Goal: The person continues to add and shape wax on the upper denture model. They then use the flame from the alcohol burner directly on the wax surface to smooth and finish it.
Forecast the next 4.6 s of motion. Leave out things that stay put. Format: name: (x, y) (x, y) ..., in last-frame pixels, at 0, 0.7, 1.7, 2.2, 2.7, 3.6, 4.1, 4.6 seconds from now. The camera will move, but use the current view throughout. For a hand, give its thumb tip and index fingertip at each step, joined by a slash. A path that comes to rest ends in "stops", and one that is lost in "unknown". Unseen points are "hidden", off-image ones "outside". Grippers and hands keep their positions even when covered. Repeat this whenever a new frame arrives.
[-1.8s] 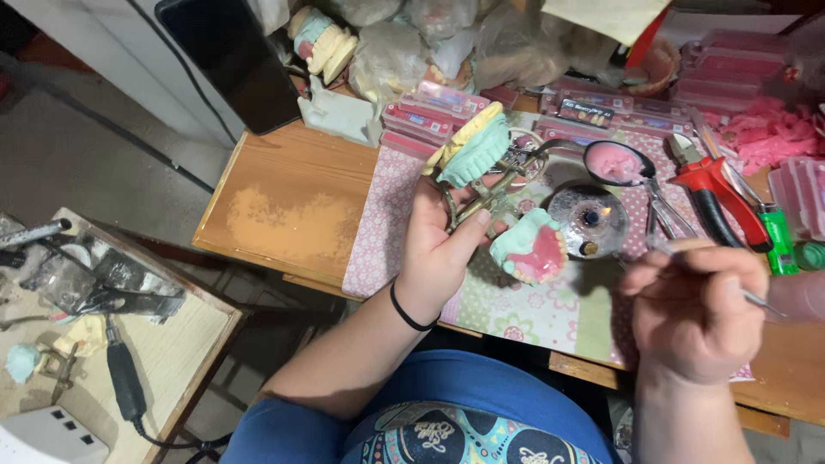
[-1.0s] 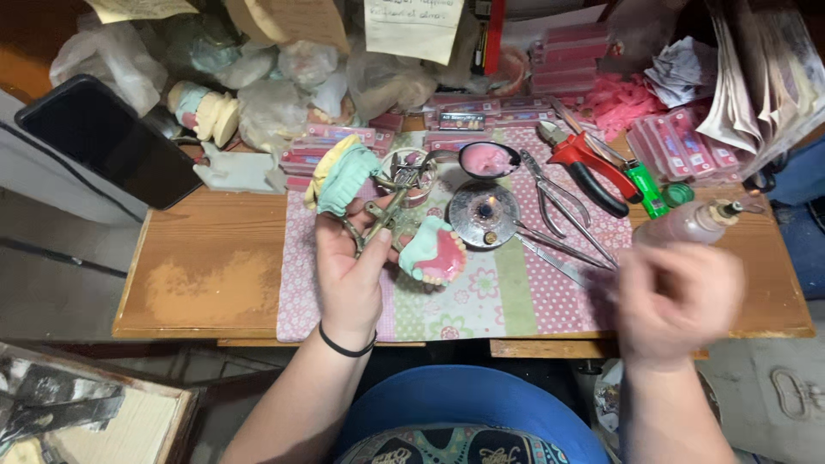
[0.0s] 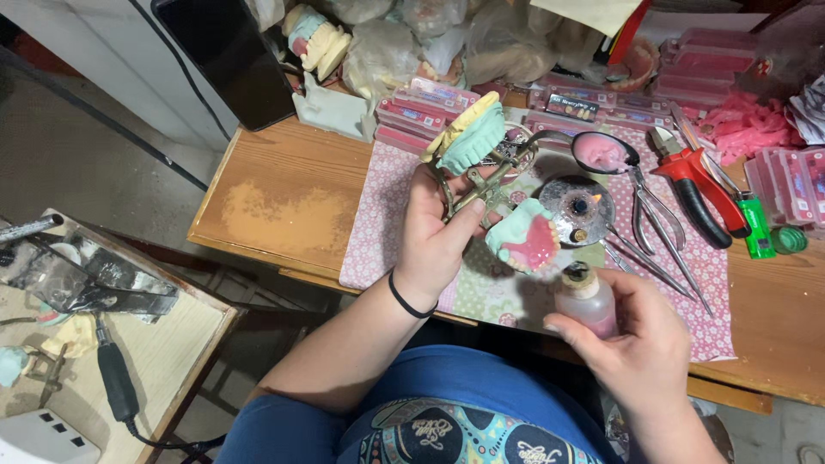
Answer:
plastic alcohol torch bottle: (585, 304) (587, 307) (597, 296) (589, 291) (594, 291) (576, 305) (560, 310) (571, 311)
right hand: (550, 322)/(593, 277) (556, 334)/(598, 279) (563, 322)/(603, 264) (555, 318)/(595, 264) (565, 320)/(602, 260) (550, 339)/(585, 280) (527, 337)/(572, 284) (538, 339)/(580, 284)

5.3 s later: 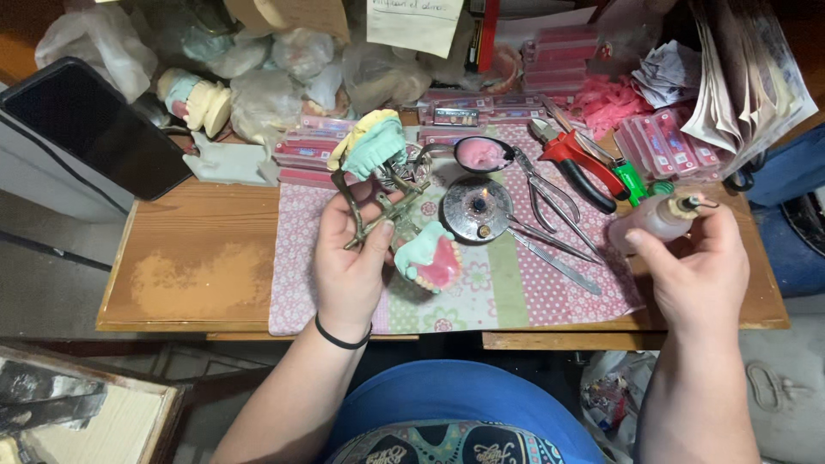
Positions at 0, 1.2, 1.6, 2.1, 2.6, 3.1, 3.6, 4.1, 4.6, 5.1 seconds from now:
plastic alcohol torch bottle: (655, 222) (633, 226) stops
metal wax spatula: (554, 242) (534, 233) (578, 203) (559, 179) (557, 179) (551, 203) (543, 216) (511, 252) stops
right hand: (630, 232)/(673, 207) (540, 224)/(542, 219) (574, 197)/(558, 194) (565, 175)/(558, 171) (568, 174)/(555, 171) (565, 197)/(551, 198) (555, 210)/(538, 211) (525, 252)/(511, 249) stops

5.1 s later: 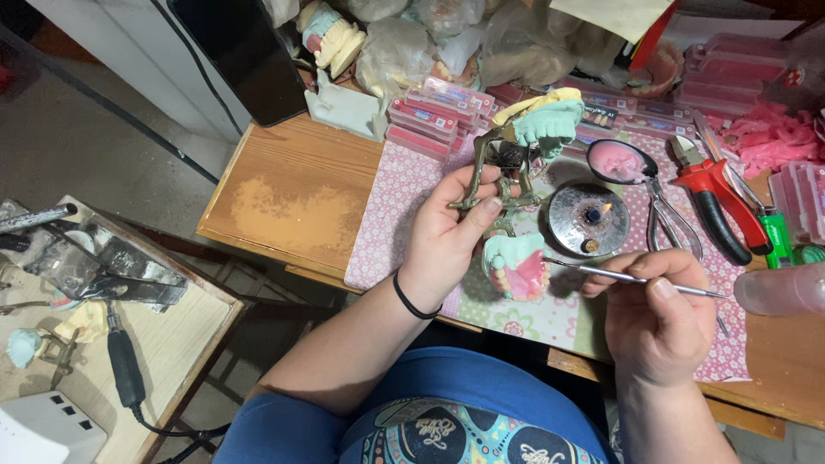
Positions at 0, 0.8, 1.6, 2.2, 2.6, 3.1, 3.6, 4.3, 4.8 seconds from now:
metal wax spatula: (632, 278) (684, 250) (682, 252) (678, 253) (630, 290) (637, 290) (625, 290) (627, 307) (636, 309)
right hand: (654, 286)/(636, 277) (699, 244)/(675, 235) (700, 247)/(667, 239) (686, 254)/(663, 239) (633, 300)/(610, 285) (641, 295)/(620, 281) (629, 298)/(606, 278) (636, 315)/(610, 300) (645, 318)/(620, 302)

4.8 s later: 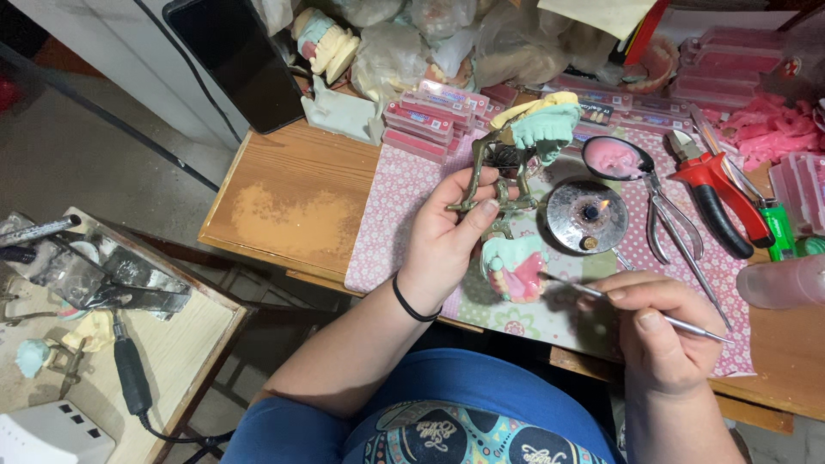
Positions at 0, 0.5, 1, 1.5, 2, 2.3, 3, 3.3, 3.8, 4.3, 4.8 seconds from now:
plastic alcohol torch bottle: (784, 284) (784, 284) (784, 284) (784, 284) (784, 284) (761, 285) (585, 321) (584, 314) (597, 293) (571, 319) (577, 333)
metal wax spatula: (634, 307) (633, 306) (678, 281) (663, 269) (653, 278) stops
right hand: (644, 316)/(619, 300) (638, 320)/(618, 307) (702, 311)/(675, 292) (670, 288)/(660, 270) (788, 289)/outside (720, 288)/(815, 277) (553, 352)/(585, 297) (551, 347)/(580, 290) (564, 321)/(599, 271) (537, 353)/(569, 294) (546, 368)/(574, 308)

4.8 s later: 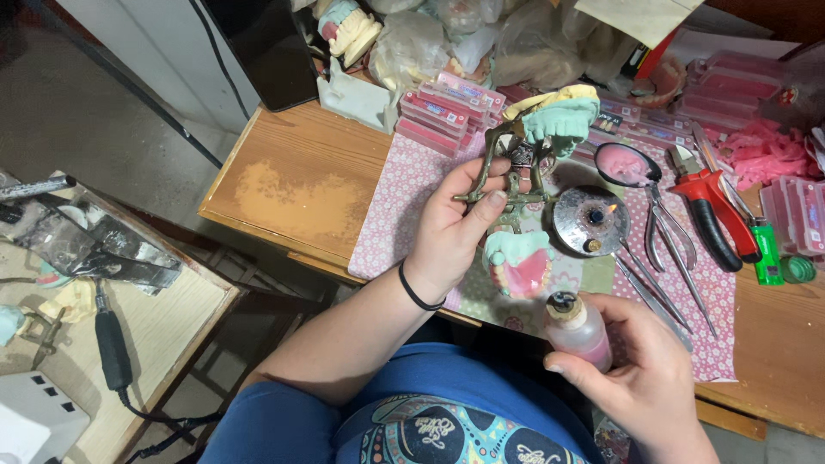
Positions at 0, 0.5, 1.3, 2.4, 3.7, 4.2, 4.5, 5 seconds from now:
metal articulator with denture models: (522, 193) (522, 194) (520, 198) (511, 193) (506, 197) (494, 211) stops
plastic alcohol torch bottle: (576, 331) (585, 326) (578, 332) (562, 329) (789, 306) stops
long thin metal wax carver: (685, 277) (685, 277) (685, 277) (685, 277) (678, 277) (687, 308) (627, 298) (607, 309)
left hand: (501, 196)/(504, 164) (500, 195)/(506, 165) (494, 196)/(502, 161) (485, 193)/(494, 167) (493, 203)/(489, 167) (479, 222)/(476, 199) stops
right hand: (549, 361)/(580, 305) (558, 351)/(591, 299) (552, 364)/(585, 301) (531, 362)/(575, 302) (692, 296)/(699, 289) (655, 305)/(661, 305) (551, 283)/(573, 285) (533, 292)/(554, 294)

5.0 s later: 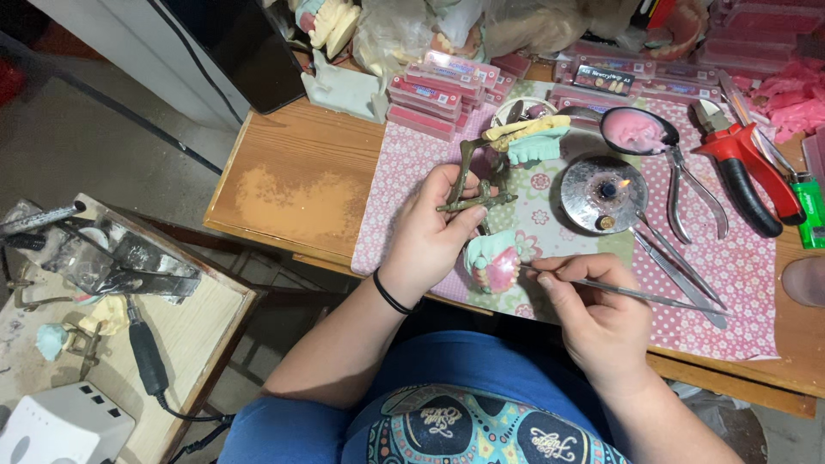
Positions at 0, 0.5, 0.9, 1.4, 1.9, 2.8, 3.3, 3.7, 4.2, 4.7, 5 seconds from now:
long thin metal wax carver: (621, 290) (623, 290) (625, 284) (625, 280) (626, 284) (625, 283) (628, 282) (630, 278) (627, 279) (628, 275) (630, 273)

